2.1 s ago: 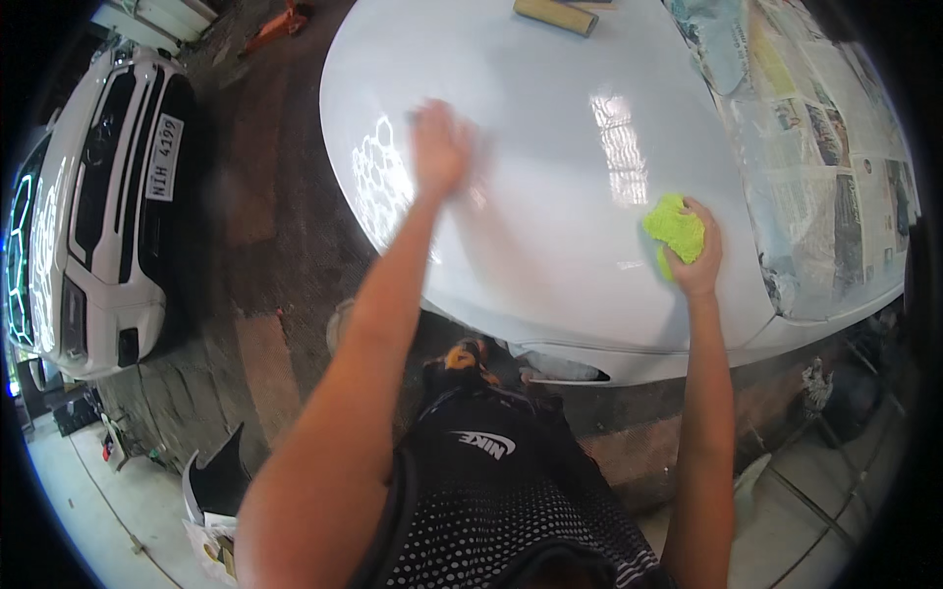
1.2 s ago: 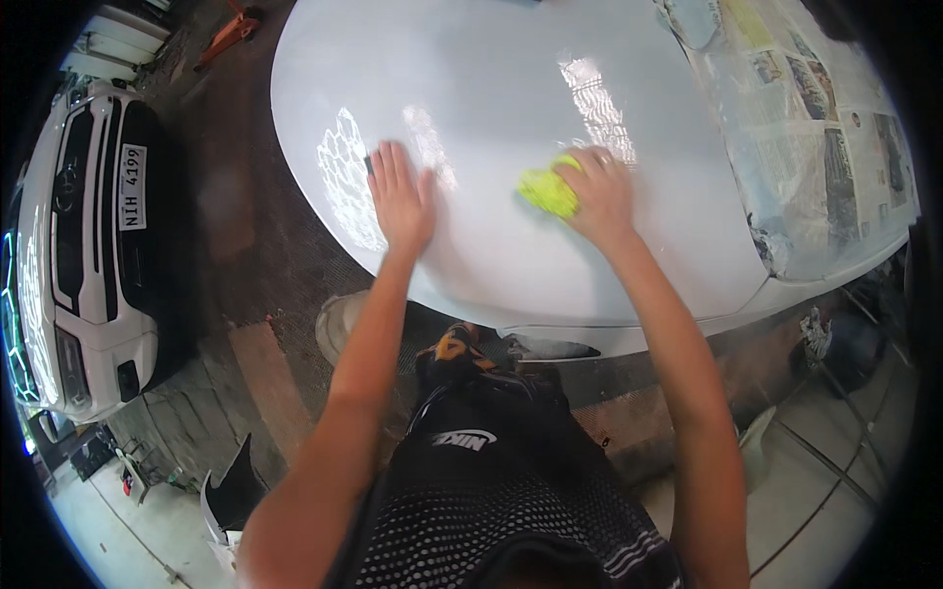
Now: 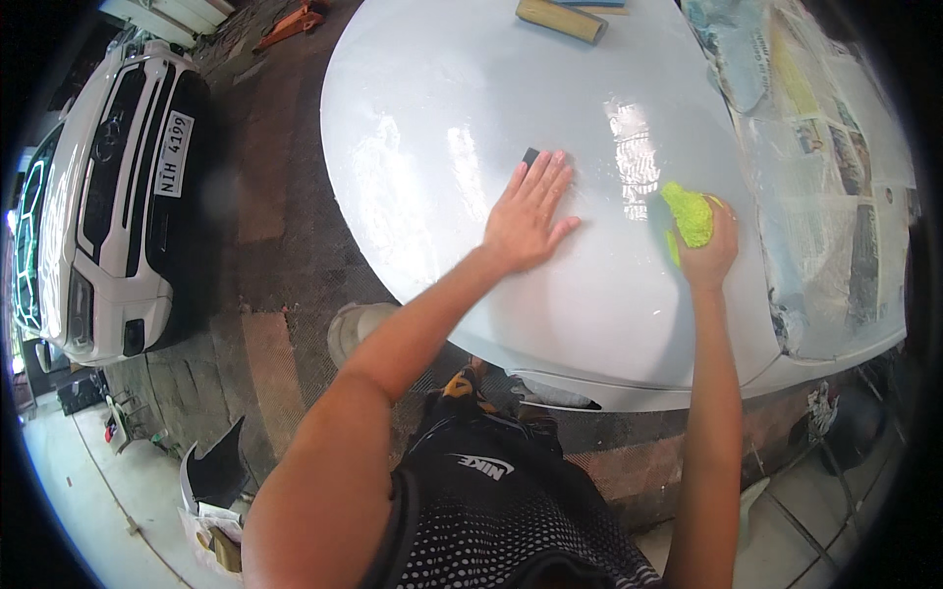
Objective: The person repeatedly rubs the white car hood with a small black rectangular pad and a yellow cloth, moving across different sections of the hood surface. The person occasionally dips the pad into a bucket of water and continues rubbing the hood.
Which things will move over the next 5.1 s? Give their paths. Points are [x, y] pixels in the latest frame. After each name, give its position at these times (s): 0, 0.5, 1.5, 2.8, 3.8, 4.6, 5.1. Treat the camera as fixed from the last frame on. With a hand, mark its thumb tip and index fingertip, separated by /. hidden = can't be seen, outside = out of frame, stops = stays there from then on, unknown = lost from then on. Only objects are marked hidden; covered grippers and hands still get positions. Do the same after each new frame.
yellow microfiber cloth: [688, 216] [694, 219] [697, 205] [704, 218] [681, 209] [702, 207] [707, 208]
black rectangular sanding pad: [533, 162] [427, 151] [330, 138] [423, 188] [356, 82] [327, 167] [379, 200]
left hand: [558, 193]/[539, 142] [468, 186]/[456, 142] [374, 124]/[347, 113] [474, 225]/[448, 178] [397, 62]/[377, 59] [370, 159]/[338, 142] [434, 216]/[396, 187]

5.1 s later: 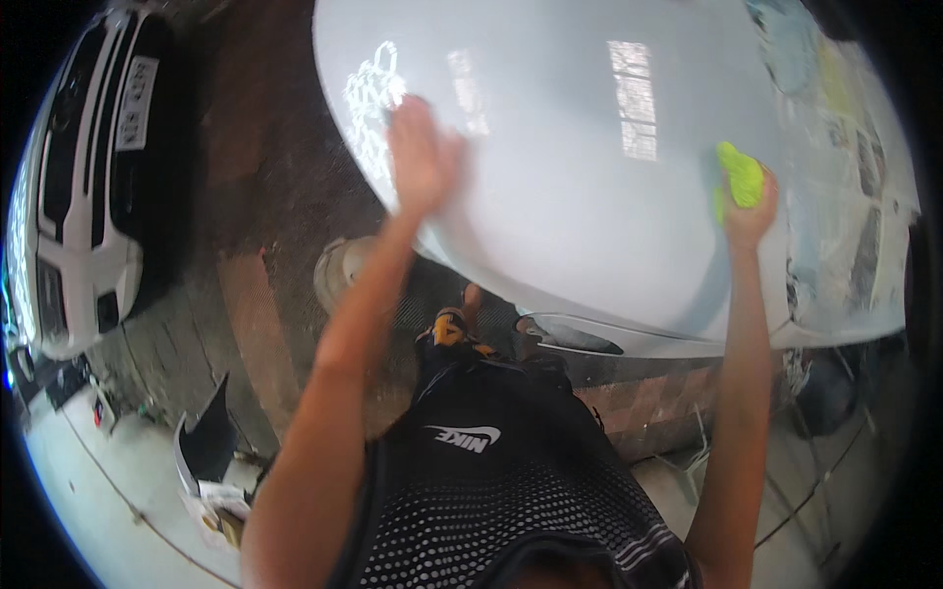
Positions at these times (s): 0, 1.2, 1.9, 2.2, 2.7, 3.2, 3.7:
yellow microfiber cloth: [741, 177] [770, 353] [754, 418] [747, 419] [739, 380] [719, 144] [718, 175]
black rectangular sanding pad: [396, 118] [671, 209] [736, 239] [699, 230] [628, 265] [578, 248] [638, 259]
left hand: [460, 139]/[416, 104] [669, 263]/[688, 219] [737, 276]/[747, 238] [704, 265]/[713, 220] [617, 291]/[652, 258] [560, 254]/[566, 222] [614, 258]/[620, 220]
right hand: [726, 171]/[750, 159] [770, 351]/[773, 339] [752, 417]/[756, 406] [747, 416]/[750, 403] [738, 377]/[738, 362] [689, 151]/[729, 136] [657, 283]/[651, 266]

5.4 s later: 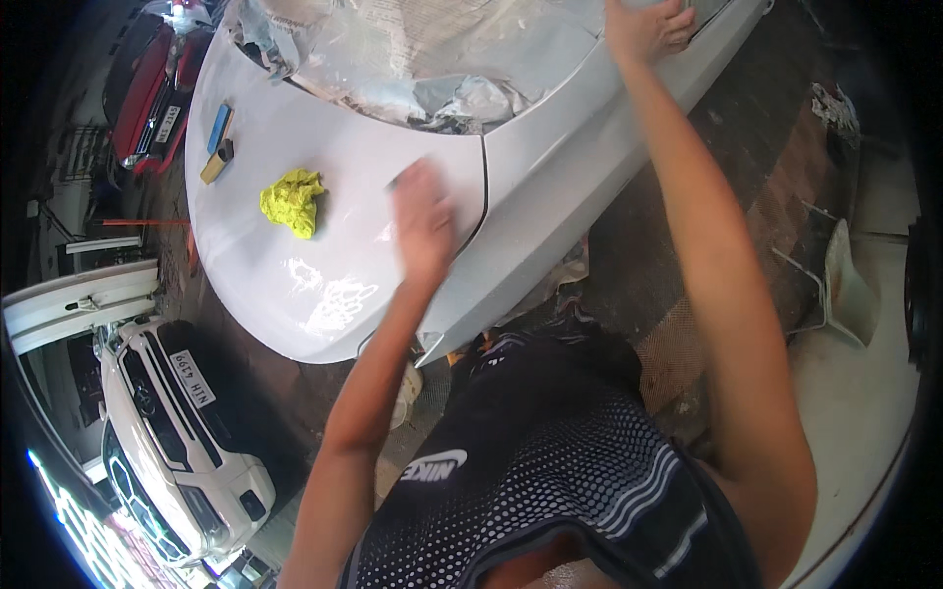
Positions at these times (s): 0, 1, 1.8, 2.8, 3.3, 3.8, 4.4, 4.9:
black rectangular sanding pad: [404, 186] [419, 171] [443, 145] [396, 192] [339, 249] [429, 154] [336, 251] [320, 318]
left hand: [442, 199]/[430, 165] [458, 186]/[451, 150] [469, 175]/[450, 141] [435, 204]/[427, 171] [386, 242]/[371, 212] [452, 187]/[443, 152] [371, 254]/[351, 232] [343, 284]/[327, 271]

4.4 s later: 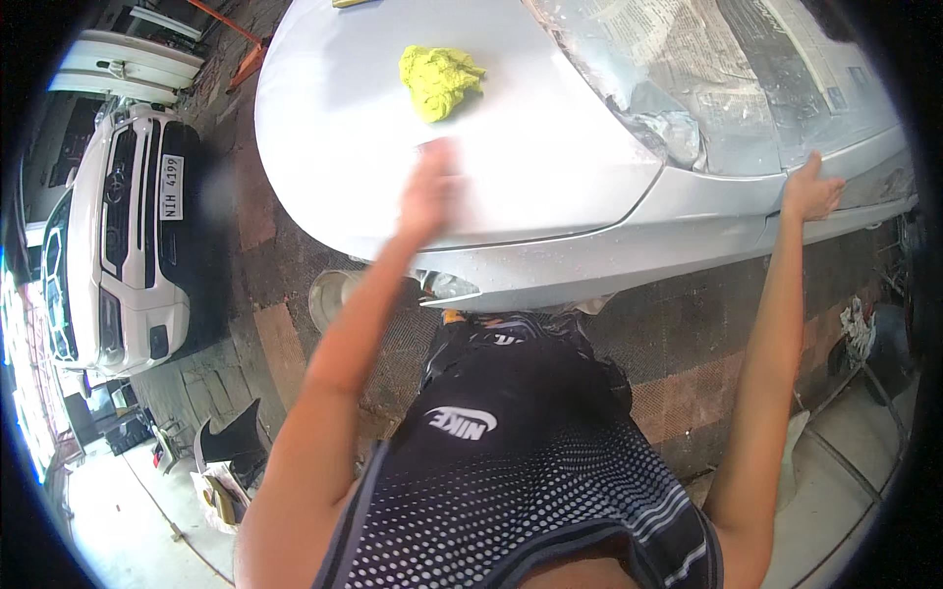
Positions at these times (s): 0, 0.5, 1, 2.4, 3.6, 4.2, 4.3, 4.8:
black rectangular sanding pad: [429, 153] [361, 204] [423, 170] [618, 147] [338, 184] [331, 201] [310, 204] [394, 182]
left hand: [461, 179]/[455, 147] [409, 188]/[398, 165] [451, 186]/[431, 157] [621, 185]/[631, 149] [370, 176]/[360, 164] [351, 195]/[343, 180] [328, 187]/[320, 181] [388, 192]/[377, 172]
right hand: [814, 148]/[843, 183] [812, 144]/[835, 175] [810, 144]/[836, 176] [804, 141]/[837, 174] [821, 147]/[842, 178] [827, 156]/[844, 187] [822, 150]/[840, 180] [827, 162]/[844, 191]

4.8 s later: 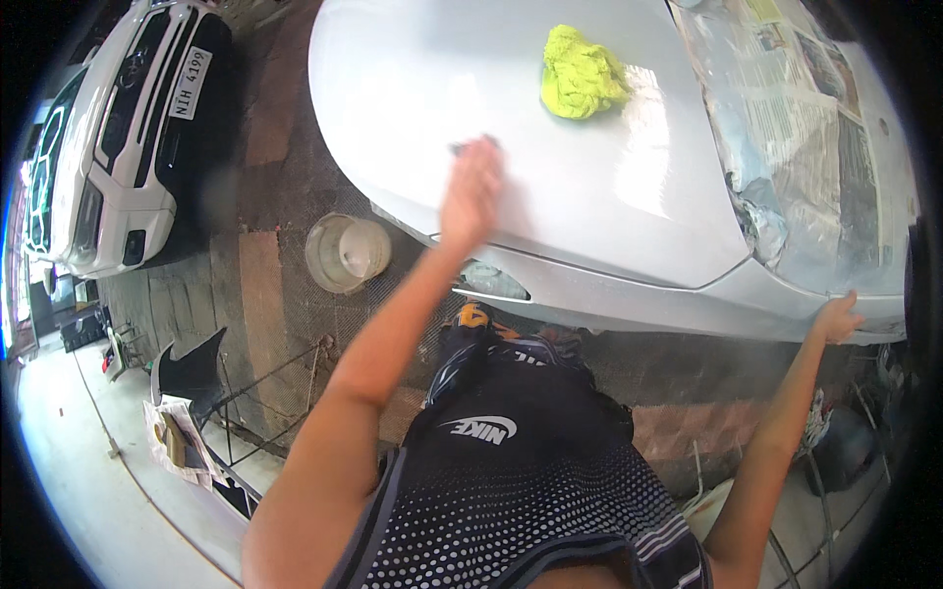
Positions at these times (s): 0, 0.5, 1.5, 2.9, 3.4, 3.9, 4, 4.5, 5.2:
yellow microfiber cloth: [581, 77] [581, 77] [581, 77] [581, 77] [581, 77] [581, 77] [581, 77] [581, 77] [549, 60]
black rectangular sanding pad: [467, 152] [566, 197] [502, 213] [684, 191] [663, 119] [645, 82] [643, 94] [577, 173] [423, 236]
left hand: [459, 160]/[450, 133] [554, 218]/[551, 179] [553, 245]/[553, 213] [678, 205]/[693, 178] [670, 170]/[682, 142] [661, 130]/[667, 104] [662, 136]/[667, 108] [575, 162]/[573, 138] [408, 228]/[410, 205]
right hand: [852, 287]/[855, 315] [851, 278]/[858, 309] [847, 266]/[861, 304] [849, 270]/[861, 308] [844, 268]/[857, 302] [844, 267]/[856, 302] [844, 269]/[856, 304] [810, 239]/[847, 262] [530, 87]/[547, 55]

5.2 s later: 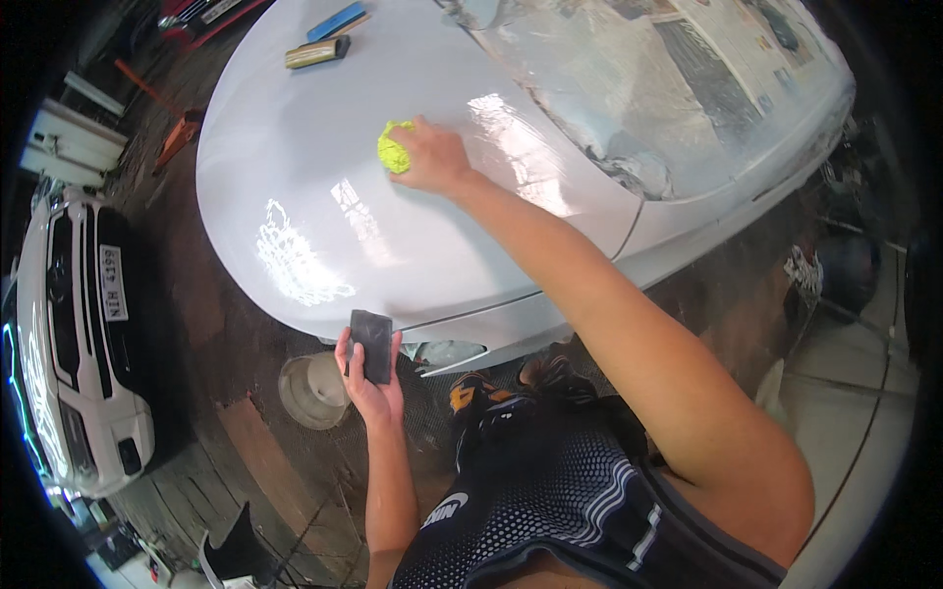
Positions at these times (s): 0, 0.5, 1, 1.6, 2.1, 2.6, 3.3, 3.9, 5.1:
yellow microfiber cloth: [395, 147] [631, 167] [697, 179] [694, 179] [697, 178] [694, 180] [689, 177] [690, 179] [696, 181]
black rectangular sanding pad: [370, 346] [526, 169] [493, 150] [433, 127] [389, 172] [516, 148] [446, 122] [408, 138] [521, 131]
left hand: [354, 346]/[347, 326] [533, 196]/[519, 156] [532, 170]/[503, 131] [491, 127]/[446, 103] [407, 174]/[364, 167] [554, 171]/[522, 129] [522, 145]/[483, 110] [489, 147]/[443, 120] [570, 171]/[543, 123]
right hand: [392, 177]/[393, 142] [609, 183]/[626, 144] [669, 189]/[687, 159] [667, 195]/[686, 163] [669, 190]/[687, 160] [671, 191]/[690, 162] [665, 190]/[684, 159] [667, 192]/[685, 163] [676, 198]/[697, 168]

